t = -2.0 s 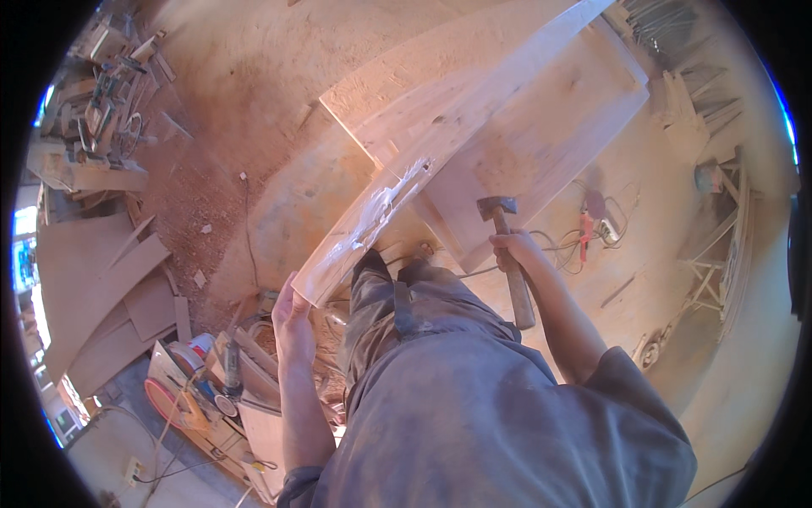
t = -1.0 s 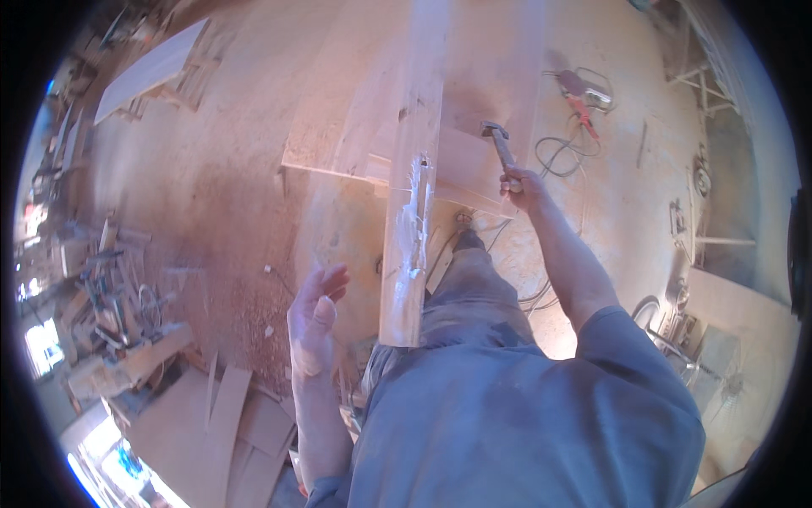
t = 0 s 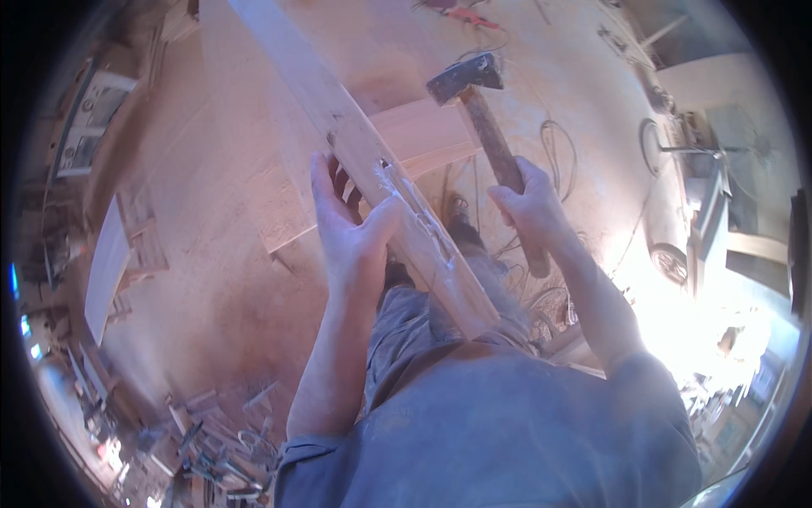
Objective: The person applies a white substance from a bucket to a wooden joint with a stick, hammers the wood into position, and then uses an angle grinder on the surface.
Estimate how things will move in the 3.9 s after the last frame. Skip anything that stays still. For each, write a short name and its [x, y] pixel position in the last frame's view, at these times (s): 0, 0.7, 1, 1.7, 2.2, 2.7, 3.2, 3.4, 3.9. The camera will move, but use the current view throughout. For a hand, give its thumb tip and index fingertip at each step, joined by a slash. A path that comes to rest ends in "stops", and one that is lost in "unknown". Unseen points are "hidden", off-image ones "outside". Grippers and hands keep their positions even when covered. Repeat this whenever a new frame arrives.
hammer with wooden handle: [492, 146] [415, 193] [410, 187] [513, 248] [465, 148] [415, 109] [415, 109] [415, 109] hidden
left hand: [394, 203]/[333, 151] [419, 190]/[343, 151] [422, 186]/[344, 153] [406, 212]/[349, 173] [399, 238]/[342, 213] [404, 241]/[348, 225] [440, 269]/[363, 235] [437, 301]/[364, 237] [451, 239]/[371, 193]
right hand: [492, 192]/[498, 178] [473, 216]/[477, 178] [471, 221]/[476, 188] [500, 246]/[504, 239] [439, 140]/[441, 141] [449, 141]/[444, 142] [495, 281]/[492, 279] [492, 284]/[490, 278] [464, 352]/[467, 343]

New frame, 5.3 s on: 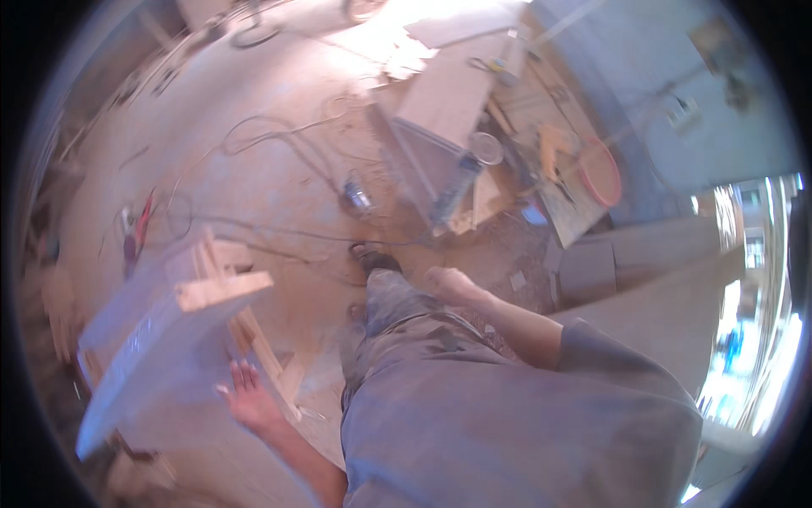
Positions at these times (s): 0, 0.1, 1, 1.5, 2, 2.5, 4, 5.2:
thin wooden strip: hidden hidden [476, 212] [325, 355] [331, 358] [362, 314] [366, 237] hidden
flat wooden stick with white tip: hidden hidden [311, 256] [311, 256] [311, 256] [311, 256] [311, 256] [314, 329]
left hand: [214, 386]/[228, 370] [215, 383]/[228, 377] [218, 372]/[224, 363] [275, 346]/[285, 336] [291, 354]/[290, 339] [338, 337]/[336, 330] [309, 277]/[307, 274] [301, 326]/[304, 338]
right hand: [434, 288]/[429, 277] [439, 296]/[432, 287] [466, 236]/[462, 237] [357, 366]/[358, 366] [364, 371]/[366, 373] [383, 324]/[388, 329] [356, 283]/[356, 277] [320, 339]/[324, 340]

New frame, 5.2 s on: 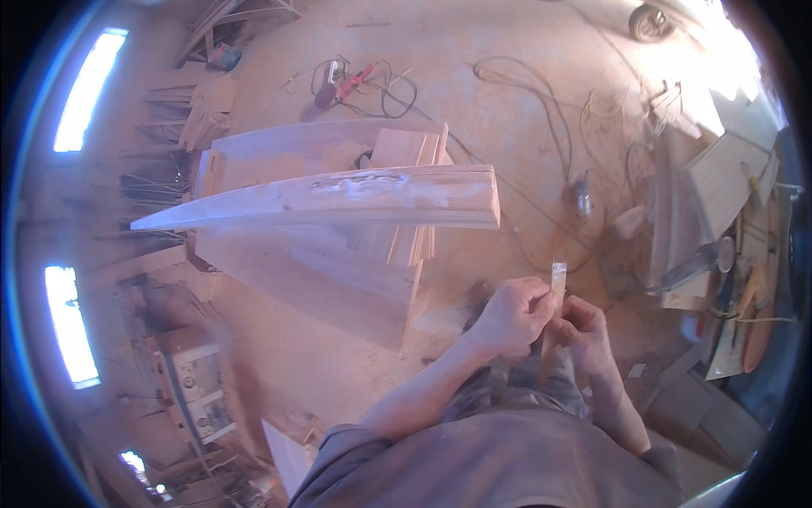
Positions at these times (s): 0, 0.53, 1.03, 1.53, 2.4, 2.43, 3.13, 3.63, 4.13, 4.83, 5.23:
flat wooden stick with white tip: [554, 305] [510, 331] [419, 310] [366, 298] [513, 269] [517, 268] [474, 222] [384, 194] [409, 197] [452, 193] hidden
angle grinder with orange disc: [695, 265] [695, 265] [695, 265] [695, 265] [695, 265] [695, 265] [695, 265] [687, 259] [679, 299] [637, 315] [607, 333]
left hand: [551, 295]/[541, 307] [504, 328]/[492, 346] [389, 303]/[385, 330] [341, 288]/[333, 310] [467, 332]/[484, 334] [474, 330]/[489, 337] [451, 288]/[457, 301] [365, 262]/[367, 274] [392, 261]/[390, 265] [374, 224]/[374, 206] [385, 261]/[383, 255]
right hand: [552, 318]/[553, 321] [518, 344]/[528, 350] [412, 334]/[419, 338] [365, 311]/[373, 318] [500, 298]/[495, 291] [507, 296]/[502, 290] [603, 293]/[604, 283] [664, 252]/[663, 261] [672, 297]/[666, 294] [611, 361]/[620, 293] [584, 376]/[586, 316]

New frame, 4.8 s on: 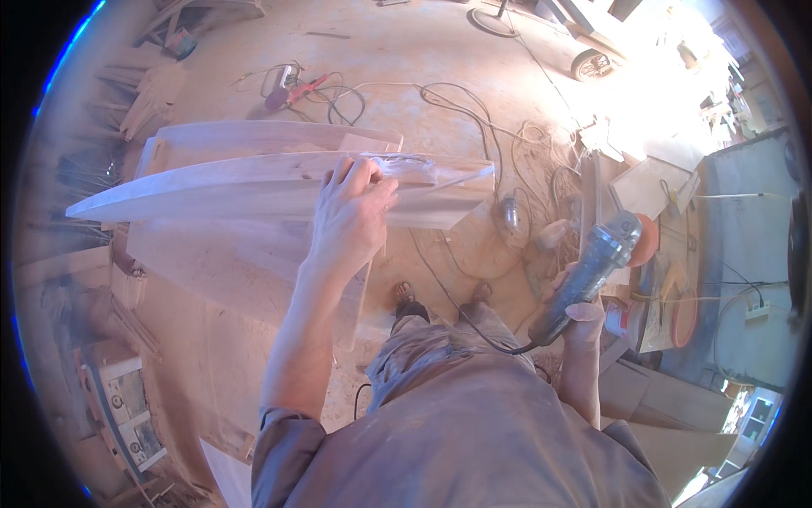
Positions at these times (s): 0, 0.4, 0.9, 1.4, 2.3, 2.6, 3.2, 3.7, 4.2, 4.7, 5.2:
flat wooden stick with white tip: [435, 188] hidden hidden hidden [419, 261] [419, 261] [416, 282] [496, 256] [441, 171] [423, 186] [423, 188]
angle grinder with orange disc: [587, 277] [568, 290] [541, 294] [544, 300] [519, 285] [524, 286] [519, 279] [599, 301] [618, 260] [507, 238] [502, 238]
left hand: [388, 200]/[392, 183] [373, 243]/[370, 238] [549, 302]/[547, 296] [538, 296]/[541, 308] [394, 286]/[389, 283] [401, 271]/[398, 262] [396, 297]/[393, 299] [437, 290]/[432, 282] [385, 208]/[383, 206] [395, 210]/[386, 210] [392, 213]/[386, 213]
right hand: [573, 312]/[570, 266] [555, 325]/[546, 285] [537, 329]/[523, 313] [532, 335]/[520, 318] [508, 308]/[506, 298] [514, 305]/[517, 298] [508, 305]/[506, 293] [585, 337]/[578, 307] [605, 308]/[598, 271] [500, 297]/[497, 240] [496, 303]/[494, 244]

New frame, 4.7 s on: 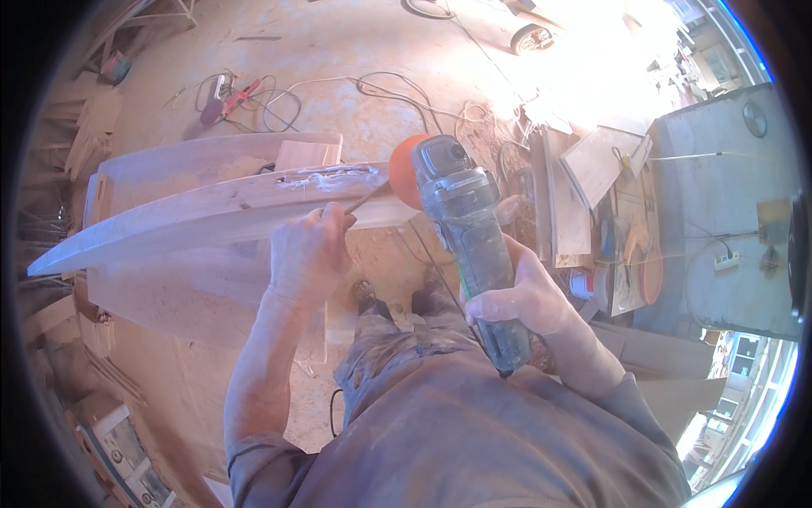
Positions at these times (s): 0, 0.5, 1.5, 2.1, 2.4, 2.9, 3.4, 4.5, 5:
flat wooden stick with white tip: [373, 194] [374, 197] [390, 186] [375, 197] [375, 196] [380, 192] [393, 178] [382, 195] [380, 196]
angle grinder with orange disc: [472, 246] [468, 247] [504, 230] [465, 249] [467, 248] [474, 244] [516, 227] [488, 244] [473, 252]
right hand: [473, 308]/[460, 245] [470, 315]/[457, 249] [498, 289]/[489, 230] [464, 316]/[455, 246] [467, 315]/[458, 243] [469, 309]/[465, 244] [506, 278]/[501, 223] [484, 296]/[473, 241] [477, 306]/[469, 247]

